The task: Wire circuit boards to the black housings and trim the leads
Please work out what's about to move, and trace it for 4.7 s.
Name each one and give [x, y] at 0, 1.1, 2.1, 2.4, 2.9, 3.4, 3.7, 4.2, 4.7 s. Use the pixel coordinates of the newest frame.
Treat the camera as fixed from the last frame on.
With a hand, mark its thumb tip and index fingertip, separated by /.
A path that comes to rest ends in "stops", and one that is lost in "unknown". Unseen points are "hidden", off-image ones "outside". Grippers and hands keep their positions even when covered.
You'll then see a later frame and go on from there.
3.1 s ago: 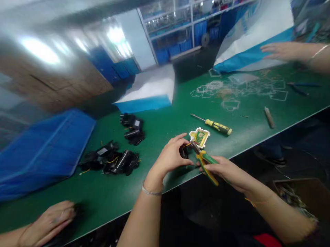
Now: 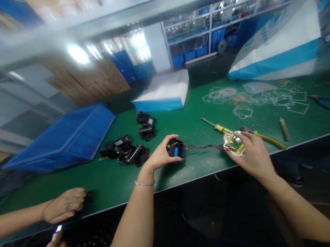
black plastic housing: [175, 149] [184, 143] [184, 143] [186, 143] [186, 143] [187, 142] [185, 143] [185, 143] [182, 140]
white-framed circuit board with wires and battery: [234, 144] [224, 143] [224, 143] [224, 143] [224, 143] [224, 143] [224, 143] [224, 143] [214, 146]
left hand: [182, 159]/[179, 137] [184, 140]/[185, 138] [189, 141]/[187, 138] [189, 141]/[189, 138] [189, 140]/[189, 137] [189, 138]/[188, 136] [186, 137]/[186, 137] [188, 139]/[187, 137] [184, 136]/[183, 134]
right hand: [230, 148]/[236, 132] [185, 148]/[190, 156] [188, 153]/[193, 157] [191, 145]/[195, 153] [195, 144]/[199, 150] [216, 142]/[222, 150] [210, 132]/[206, 137] [190, 149]/[195, 157] [203, 161]/[212, 172]

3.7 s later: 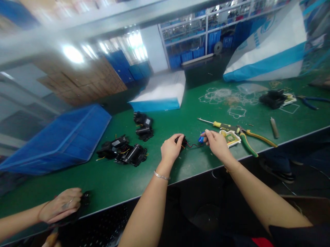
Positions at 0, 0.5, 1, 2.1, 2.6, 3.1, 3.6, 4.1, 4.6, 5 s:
black plastic housing: [182, 142] [181, 142] [179, 139] [178, 140] [175, 145] [176, 137] [181, 138] [180, 141] [162, 141] [162, 146]
white-framed circuit board with wires and battery: [230, 139] [230, 139] [209, 145] hidden hidden hidden hidden hidden hidden hidden
left hand: [183, 136]/[183, 136] [185, 138]/[183, 137] [181, 135]/[180, 134] [172, 129]/[179, 132] [157, 131]/[168, 128] [181, 135]/[177, 128] [181, 139]/[179, 127] [180, 142]/[176, 139] [166, 147]/[166, 141] [173, 152]/[168, 144]
right hand: [206, 132]/[202, 136] [187, 149]/[192, 156] [198, 159]/[207, 169] unknown

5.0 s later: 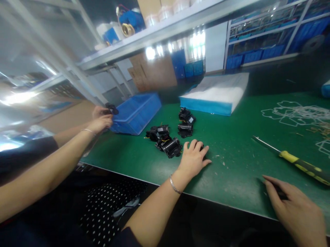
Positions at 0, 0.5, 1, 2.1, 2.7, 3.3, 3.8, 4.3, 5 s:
black plastic housing: [199, 150] [180, 144] hidden [172, 142] stops
black plastic housing: outside outside outside outside outside [243, 167] [246, 164] [265, 175] [257, 176]
white-framed circuit board with wires and battery: outside outside outside hidden outside [226, 161] [228, 159] [227, 163] [239, 182]
left hand: [211, 163]/[207, 151] [184, 148]/[183, 146] [191, 140]/[189, 132] [237, 170]/[238, 163] [236, 168]/[239, 158] [228, 172]/[233, 157] [233, 172]/[234, 157] [238, 178]/[230, 166] [246, 182]/[243, 180]
right hand: [268, 190]/[267, 180] [268, 190]/[266, 180] [267, 182]/[260, 176] outside outside [272, 171]/[253, 161] [239, 175]/[257, 149] [271, 187]/[266, 156] [300, 195]/[296, 162]

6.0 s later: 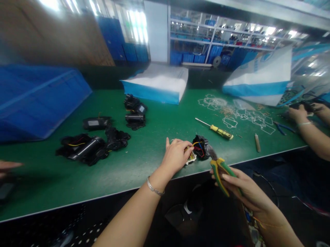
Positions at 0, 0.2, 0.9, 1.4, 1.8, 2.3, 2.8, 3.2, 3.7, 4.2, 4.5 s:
green and yellow cutting pliers: [219, 169] [206, 167] [204, 164] [205, 162] [205, 162] [205, 161] [210, 161] [226, 147] [248, 149] stops
black plastic housing: [201, 147] [201, 147] [201, 147] [201, 147] [201, 147] [201, 147] [201, 147] [201, 147] [201, 145] [215, 139] [223, 129]
white-framed circuit board with wires and battery: [191, 157] [191, 157] [190, 156] [189, 155] [189, 156] [188, 155] [188, 156] [187, 151] [186, 153] [167, 152] [169, 156]
left hand: [193, 149]/[193, 149] [192, 148]/[192, 149] [190, 147]/[192, 147] [189, 147]/[192, 147] [190, 147]/[193, 147] [189, 148]/[193, 148] [189, 147]/[191, 148] [195, 157]/[189, 150] [188, 162]/[186, 148] [170, 159]/[165, 153] [171, 163]/[166, 154]
right hand: [223, 174]/[215, 167] [211, 175]/[203, 167] [204, 170]/[198, 163] [204, 168]/[200, 167] [203, 167]/[200, 166] [201, 167]/[203, 170] [208, 167]/[209, 170] [223, 151]/[229, 141] [200, 147]/[199, 138] [216, 139]/[214, 135] [219, 133]/[219, 126]

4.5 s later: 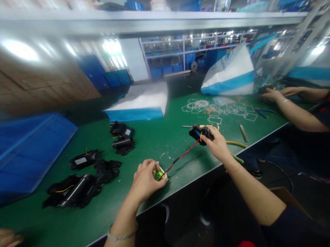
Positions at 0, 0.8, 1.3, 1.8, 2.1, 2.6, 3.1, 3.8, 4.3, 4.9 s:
black plastic housing: [201, 134] [179, 149] [178, 151] [177, 149] [178, 150] [179, 150] [179, 148] [179, 149] [174, 147] [170, 147]
white-framed circuit board with wires and battery: [159, 174] [174, 179] [174, 179] [174, 179] [174, 179] [174, 179] [174, 179] [174, 179] [174, 179] [180, 175]
left hand: [166, 179]/[160, 171] [174, 154]/[179, 143] [175, 147]/[177, 141] [177, 152]/[176, 141] [177, 151]/[177, 142] [176, 151]/[176, 142] [180, 152]/[176, 141] [181, 157]/[178, 142] [177, 156]/[171, 140] [171, 155]/[169, 142]
right hand: [203, 136]/[201, 129] [180, 150]/[182, 139] [186, 161]/[190, 154] [185, 154]/[185, 150] [186, 151]/[184, 152] [182, 159]/[182, 166] [194, 152]/[193, 150] [188, 147]/[192, 147] [183, 152]/[184, 158] [185, 164]/[188, 171]

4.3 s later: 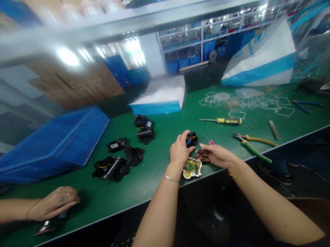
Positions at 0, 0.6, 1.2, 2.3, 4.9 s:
black plastic housing: [191, 139] [188, 139] [187, 138] [190, 142] [177, 141]
white-framed circuit board with wires and battery: [192, 167] [199, 164] [197, 148] [207, 150] hidden
left hand: [193, 147]/[189, 132] [187, 147]/[186, 133] [191, 144]/[186, 133] [190, 148]/[188, 135] [179, 148]/[174, 132]
right hand: [200, 144]/[201, 150] [203, 155]/[205, 162] [204, 130]/[203, 141] [223, 124]/[222, 138] [264, 192]/[255, 183]

